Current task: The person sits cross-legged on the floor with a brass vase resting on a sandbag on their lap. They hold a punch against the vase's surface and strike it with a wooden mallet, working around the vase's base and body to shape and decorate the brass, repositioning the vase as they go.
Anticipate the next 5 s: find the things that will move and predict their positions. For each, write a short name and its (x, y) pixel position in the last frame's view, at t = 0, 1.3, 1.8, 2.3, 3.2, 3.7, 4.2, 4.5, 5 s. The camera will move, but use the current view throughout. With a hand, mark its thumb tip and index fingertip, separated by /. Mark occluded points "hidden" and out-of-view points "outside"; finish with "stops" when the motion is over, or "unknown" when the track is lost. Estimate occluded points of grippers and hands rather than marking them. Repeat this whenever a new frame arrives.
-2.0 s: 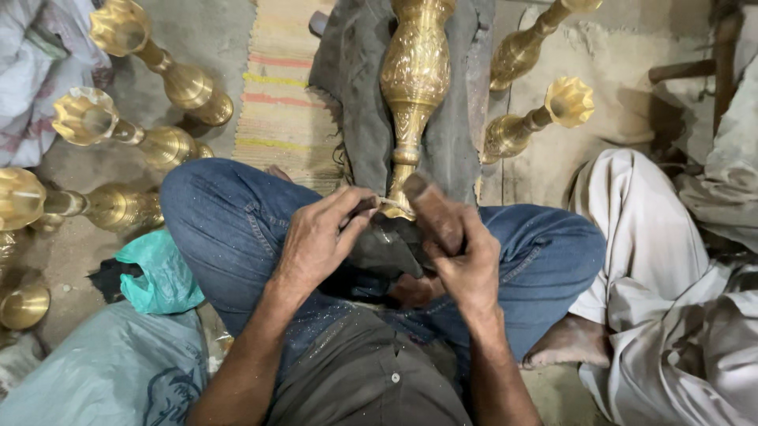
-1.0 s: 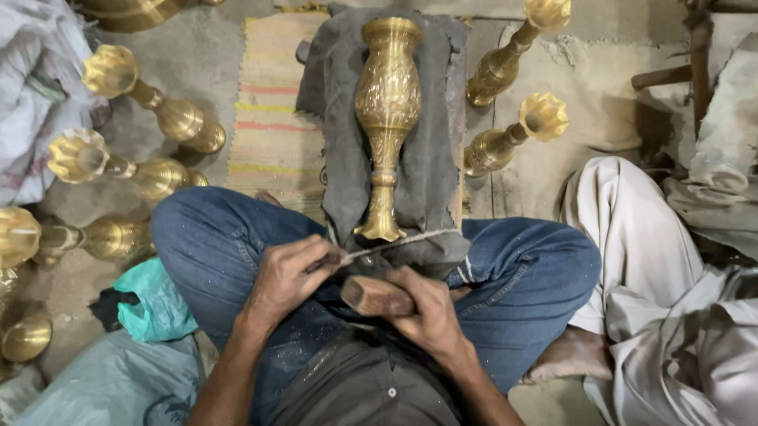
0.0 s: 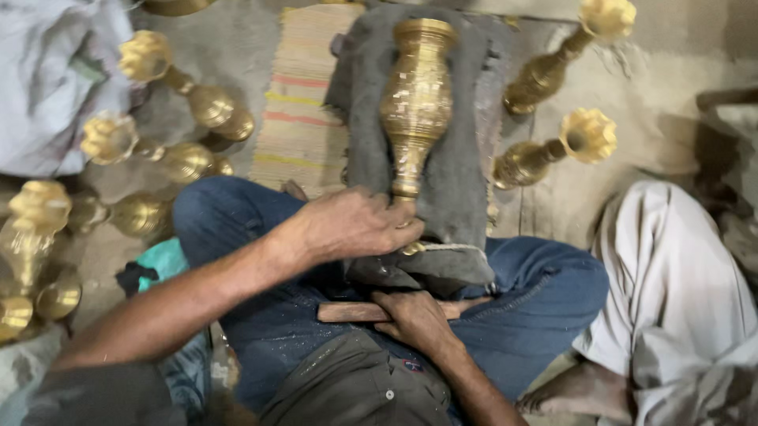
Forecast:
engraved brass vase: (413, 130) hidden (88, 185) stops
engraved brass vase: (535, 157) (535, 157) (535, 157) (539, 159) (409, 140) (402, 140) stops
wooden mallet: (386, 311) (415, 304) (401, 316) (396, 319) (414, 343) (430, 299) (526, 183) (505, 233) (482, 260)
dark metal punch: hidden hidden hidden hidden hidden hidden (341, 180) (345, 203) (379, 238)
thin white rope: (436, 246) (436, 246) (436, 246) (436, 246) (436, 246) (436, 246) (436, 246) (436, 246) (421, 237)
right hand: (377, 329)/(373, 298) (394, 318)/(392, 286) (410, 342)/(399, 301) (539, 142)/(568, 130) (429, 261)/(399, 214) (451, 359)/(463, 277) (493, 215)/(512, 193) (473, 258)/(484, 234) (445, 256)/(471, 242)

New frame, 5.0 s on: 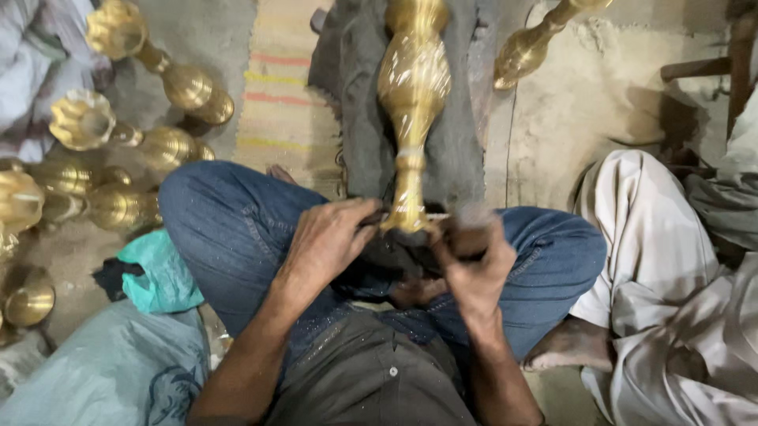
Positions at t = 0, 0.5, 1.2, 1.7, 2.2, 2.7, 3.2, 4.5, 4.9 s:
wooden mallet: (471, 234) (446, 211) (476, 171) (520, 164) (512, 204) (506, 201) (501, 210) (464, 87) (456, 58)
dark metal punch: (370, 219) (361, 246) (389, 167) (380, 176) (371, 186) (346, 217) (358, 229) (370, 158) (372, 154)
thin white rope: (415, 214) (398, 239) (466, 239) (461, 174) (438, 183) (419, 204) (431, 219) stops
left hand: (371, 228)/(377, 206) (371, 252)/(378, 231) (408, 177)/(409, 160) (430, 167)/(434, 154) (396, 188)/(391, 167) (379, 229)/(371, 210) (391, 233)/(388, 221) (394, 181)/(386, 157) (394, 176)/(386, 146)
right hand: (436, 233)/(460, 217) (439, 228)/(457, 204) (452, 209)/(471, 176) (503, 190)/(523, 170) (495, 227)/(515, 208) (473, 211)/(504, 196) (470, 198)/(488, 180) (440, 123)/(482, 75) (420, 96)/(473, 22)

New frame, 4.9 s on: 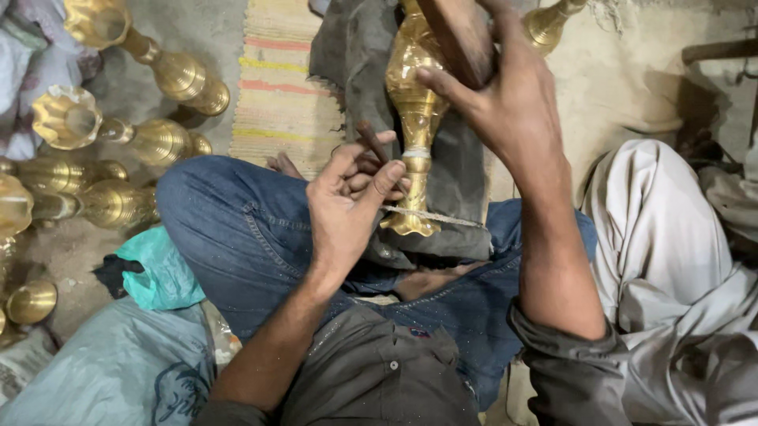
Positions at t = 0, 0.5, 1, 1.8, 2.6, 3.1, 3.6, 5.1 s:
wooden mallet: (464, 41) (452, 38) (483, 56) (483, 111) (491, 127) (489, 118) (500, 115) (504, 100)
dark metal punch: (374, 144) (375, 139) (391, 149) (389, 178) (386, 182) (398, 163) (401, 160) (404, 154)
left hand: (398, 168)/(389, 136) (397, 160)/(386, 127) (410, 163)/(395, 140) (414, 179)/(395, 163) (412, 179)/(394, 166) (413, 178)/(394, 165) (416, 179)/(398, 152) (421, 173)/(409, 151)
right hand: (425, 82)/(484, 1) (409, 83)/outside (466, 110)/(494, 15) (503, 84)/(514, 73) (524, 124)/(543, 93) (532, 125)/(548, 95) (528, 123)/(551, 96) (520, 104)/(547, 80)

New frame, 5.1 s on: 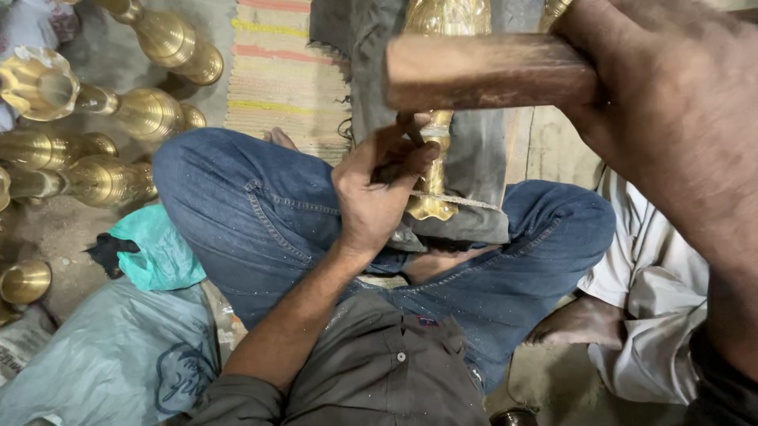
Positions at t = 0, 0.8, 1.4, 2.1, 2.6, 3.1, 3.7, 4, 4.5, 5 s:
wooden mallet: (527, 71) (521, 70) (540, 73) (471, 194) (427, 221) (517, 115) (547, 64) (502, 95) (496, 101) (515, 84)
dark metal punch: (412, 130) (415, 129) (438, 134) (324, 121) (363, 117) (426, 116) stops
left hand: (430, 151)/(418, 127) (433, 150)/(419, 122) (440, 160)/(434, 130) (359, 131)/(340, 111) (385, 139)/(377, 106) (431, 152)/(424, 111) (422, 147)/(413, 110) stops
right hand: (545, 76)/(579, 49) (558, 56)/(570, 32) (566, 93)/(592, 62) (503, 193)/(512, 166) (435, 232)/(449, 205) (512, 159)/(541, 113) (507, 90)/(539, 78) (514, 103)/(535, 81) (510, 117)/(540, 97) (513, 123)/(544, 105)

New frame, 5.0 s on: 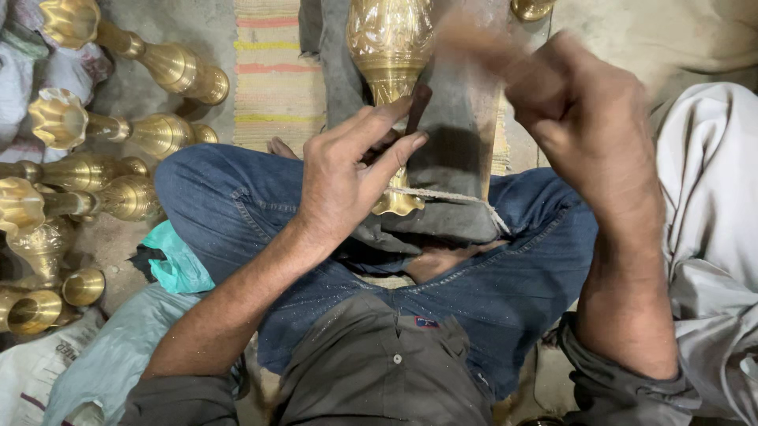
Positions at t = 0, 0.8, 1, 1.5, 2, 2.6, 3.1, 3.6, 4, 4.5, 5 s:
wooden mallet: (512, 65) (503, 89) (502, 87) (538, 56) (499, 93) (501, 93) (517, 74) (535, 59) (538, 53) (500, 79) (509, 77)
right hand: (514, 107)/(546, 84) (520, 107)/(534, 86) (517, 112)/(535, 86) (514, 109)/(543, 88) (511, 115)/(537, 76) (522, 119)/(545, 84) (528, 110)/(558, 89) (516, 100)/(553, 83) (518, 107)/(546, 76) (520, 108)/(548, 75) (516, 104)/(536, 67)

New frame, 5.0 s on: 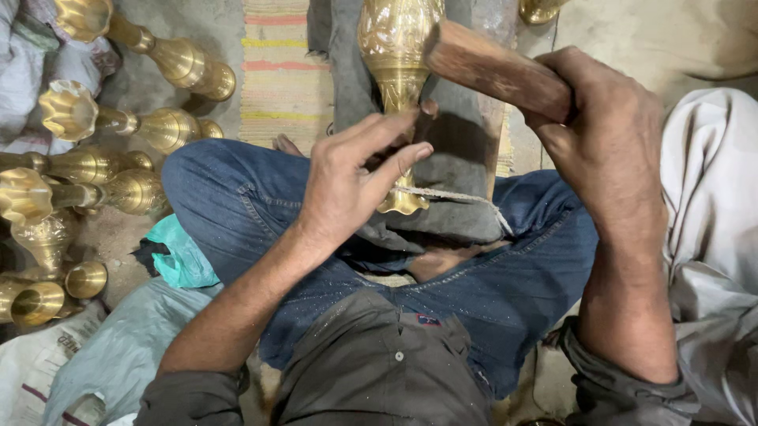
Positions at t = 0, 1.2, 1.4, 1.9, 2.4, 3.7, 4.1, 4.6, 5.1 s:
wooden mallet: (515, 79) (513, 94) (550, 74) (526, 100) (615, 83) (591, 99) (596, 106) (533, 124) (565, 119)
dark metal punch: (423, 123) (418, 117) (414, 107) (444, 109) (447, 115) (441, 123) (441, 125) (436, 130) (428, 108)
left hand: (423, 154)/(417, 117) (419, 142)/(412, 104) (418, 141)/(415, 98) (436, 148)/(438, 108) (437, 148)/(443, 107) (430, 152)/(440, 115) (427, 154)/(439, 116) (425, 153)/(437, 116) (424, 147)/(435, 106)
right hand: (521, 106)/(542, 70) (530, 118)/(555, 93) (526, 111)/(562, 104) (519, 127)/(545, 105) (540, 125)/(571, 122) (563, 136)/(582, 133) (556, 137)/(575, 128) (557, 139)/(594, 113) (571, 147)/(596, 133)

